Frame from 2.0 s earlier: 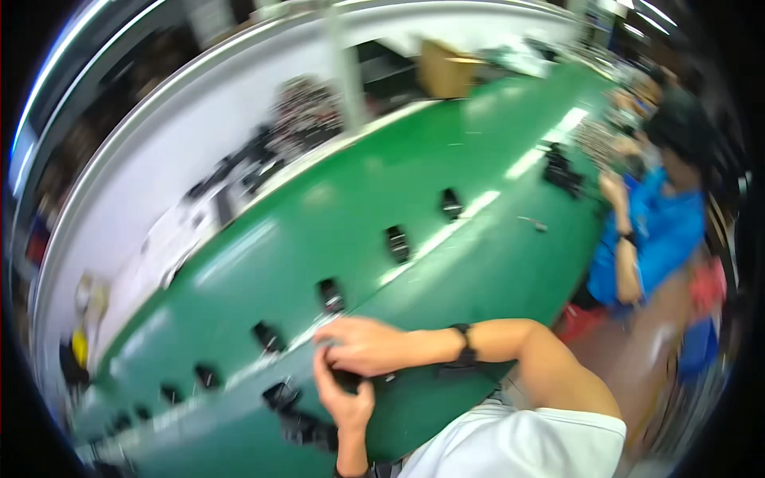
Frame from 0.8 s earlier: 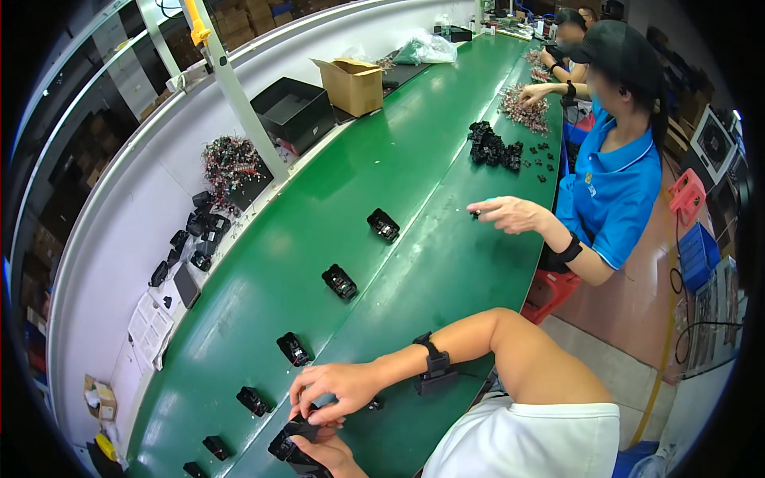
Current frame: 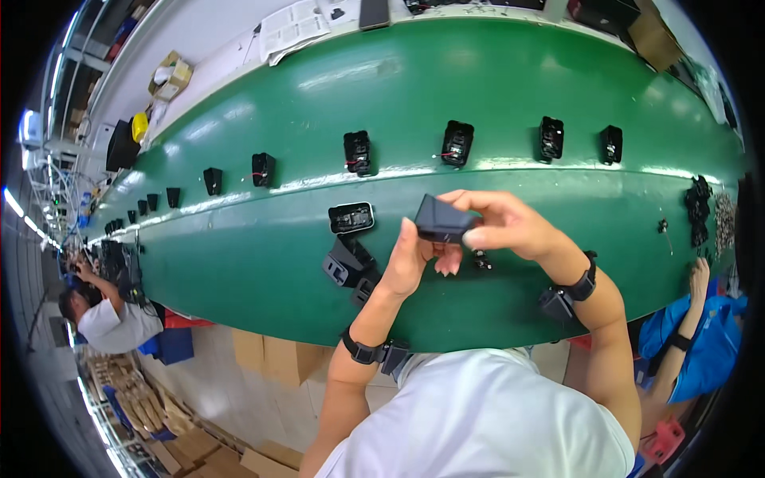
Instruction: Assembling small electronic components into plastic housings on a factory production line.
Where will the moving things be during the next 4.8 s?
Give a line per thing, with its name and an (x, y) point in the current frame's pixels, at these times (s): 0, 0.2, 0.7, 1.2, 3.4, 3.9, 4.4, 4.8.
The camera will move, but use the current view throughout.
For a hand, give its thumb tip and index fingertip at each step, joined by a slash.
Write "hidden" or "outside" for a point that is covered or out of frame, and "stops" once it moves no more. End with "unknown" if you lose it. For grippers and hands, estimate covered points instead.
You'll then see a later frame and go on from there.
black plastic housing: (445, 220) (446, 210) (544, 158) (638, 142) (639, 153) stops
black plastic housing: (351, 217) (351, 217) (351, 217) (351, 217) (475, 265) (482, 277) (507, 270) (510, 271)
small circuit board with red wire: (480, 259) (480, 259) (480, 259) (480, 259) (486, 280) (490, 286) hidden hidden
left hand: (399, 216)/(459, 234) (407, 219)/(454, 245) (373, 238)/(372, 235) (380, 239)/(342, 203) (493, 297)/(471, 230) (503, 312)/(486, 232) (533, 293)/(502, 240) (537, 297)/(506, 242)
right hand: (468, 242)/(452, 228) (476, 217)/(457, 221) (549, 204)/(558, 181) (645, 163)/(641, 150) (497, 287)/(501, 280) (498, 288)/(501, 281) (517, 280)/(494, 267) (538, 282)/(498, 270)

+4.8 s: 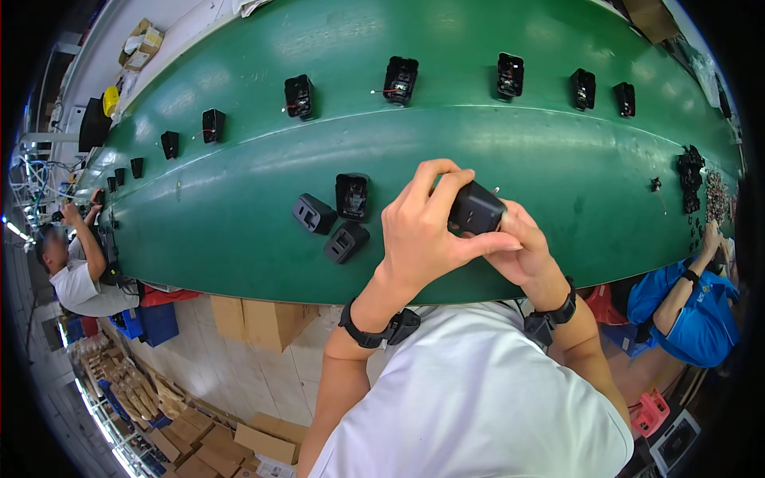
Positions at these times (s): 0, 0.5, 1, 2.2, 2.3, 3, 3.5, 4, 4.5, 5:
black plastic housing: (476, 208) (480, 198) (649, 109) (642, 113) stops
black plastic housing: (351, 196) (351, 196) (351, 196) (369, 189) (371, 188) (473, 197) (473, 212) (464, 202) (466, 196) (467, 194)
small circuit board with red wire: hidden hidden (481, 197) (481, 197) (479, 195) (505, 196) (491, 199) (481, 200) stops
left hand: (510, 240)/(470, 175) (500, 227)/(466, 163) (377, 236)/(328, 182) (384, 192)/(368, 169) (388, 191)/(370, 167) (477, 233)/(468, 181) (483, 241)/(462, 186) (481, 231)/(459, 176) (485, 230)/(465, 177) (477, 216)/(465, 174)
right hand: (510, 222)/(464, 209) (524, 189)/(471, 187) (642, 133)/(645, 120) (501, 220)/(497, 197) (479, 215)/(473, 193) (505, 208)/(506, 196) (509, 196)/(509, 190) (495, 187)/(500, 187) (491, 187)/(498, 188) (495, 192)/(501, 189)

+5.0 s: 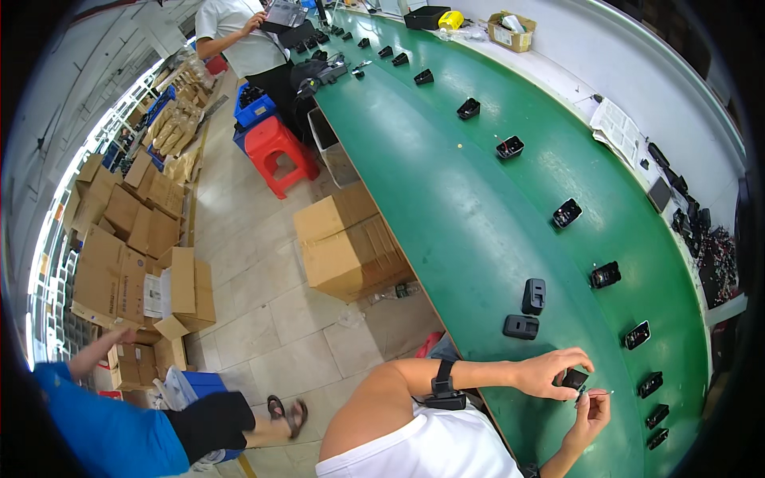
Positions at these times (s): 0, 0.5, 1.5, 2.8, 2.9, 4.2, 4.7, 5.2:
black plastic housing: (574, 380) (576, 380) (578, 391) (583, 399) (584, 399) (661, 423) hidden (659, 446)
left hand: (572, 395)/(588, 371) (566, 405)/(589, 371) (560, 414)/(591, 385) (564, 412)/(597, 385) (564, 412)/(596, 384) (534, 343)/(558, 299) (540, 335)/(552, 293) (546, 330)/(554, 295)
right hand: (580, 395)/(582, 397) (580, 394)/(580, 399) (572, 401)/(576, 397) (586, 416)/(589, 392) (585, 416)/(589, 392) (636, 435)/(645, 434) unknown

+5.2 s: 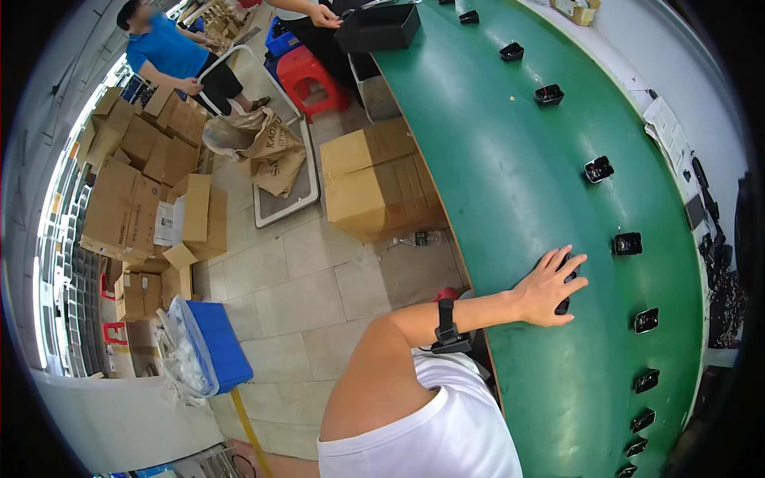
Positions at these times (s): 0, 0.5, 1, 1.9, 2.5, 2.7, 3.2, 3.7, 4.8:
right hand: outside outside (594, 460)/(600, 466) (595, 431)/(603, 433) (595, 426)/(603, 427) (595, 425)/(603, 426) (593, 425)/(602, 426) (591, 425)/(600, 425) (597, 431)/(599, 428)

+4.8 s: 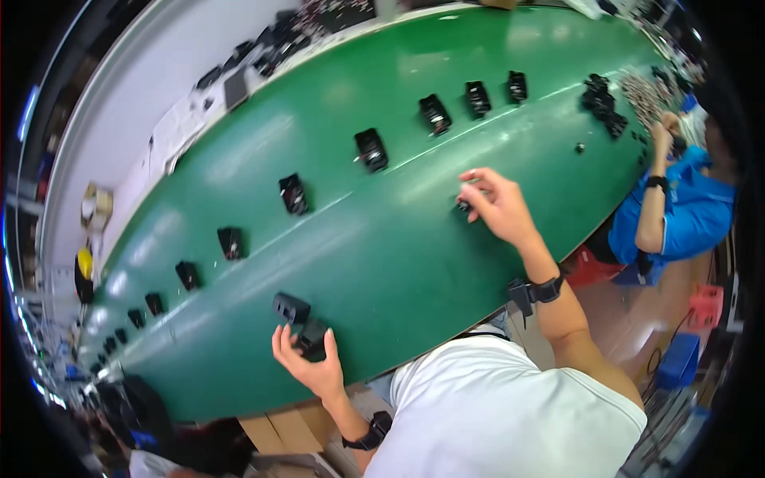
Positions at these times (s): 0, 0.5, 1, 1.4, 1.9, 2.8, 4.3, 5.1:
black plastic housing: (312, 339) (317, 336) (362, 286) (364, 285) (364, 285) (372, 282) (383, 282) (373, 293)
small circuit board with red wire: (465, 203) (457, 206) (470, 176) (455, 181) (458, 174) (409, 211) (400, 249) hidden
pair of small wired circuit boards: (465, 203) (452, 209) (426, 226) stops
left hand: (326, 334)/(287, 328) (330, 341)/(308, 323) (378, 288)/(359, 275) (381, 283)/(362, 272) (382, 284)/(361, 272) (379, 281)/(374, 264) (358, 280)/(374, 262) (368, 299)/(373, 271)
right hand: (463, 191)/(461, 182) (448, 217)/(443, 195) (446, 181)/(441, 171) (437, 189)/(428, 175) (447, 182)/(442, 170) (415, 212)/(401, 196) (404, 246)/(399, 245) (386, 288)/(384, 281)

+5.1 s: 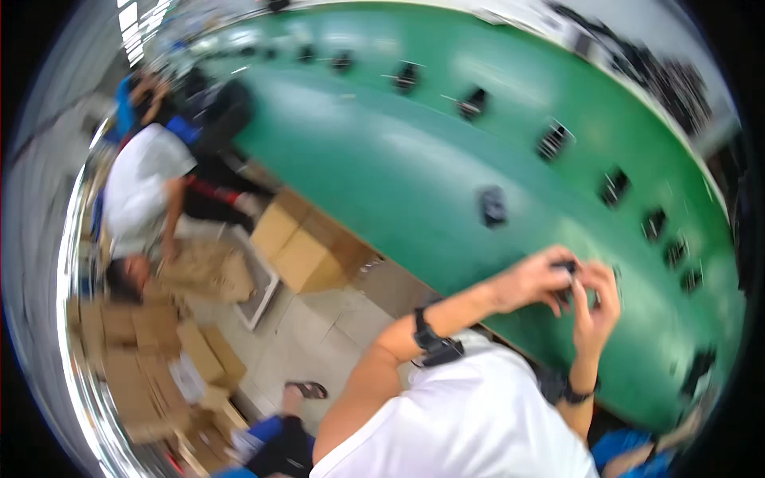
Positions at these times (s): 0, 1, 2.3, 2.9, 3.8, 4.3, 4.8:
black plastic housing: (564, 277) (552, 282) (549, 282) (548, 276) (549, 284) (553, 310) (516, 312)
left hand: (565, 277)/(575, 266) (539, 244)/(555, 264) (553, 242)/(559, 246) (543, 238)/(550, 262) (545, 245)/(556, 265) (336, 260)/(336, 255) (340, 272)/(333, 258)
right hand: (576, 285)/(580, 281) (560, 301)/(571, 296) (553, 304)/(558, 306) (547, 297)/(553, 300) (552, 307)/(559, 306) (555, 323)/(557, 321) (516, 323)/(519, 320)

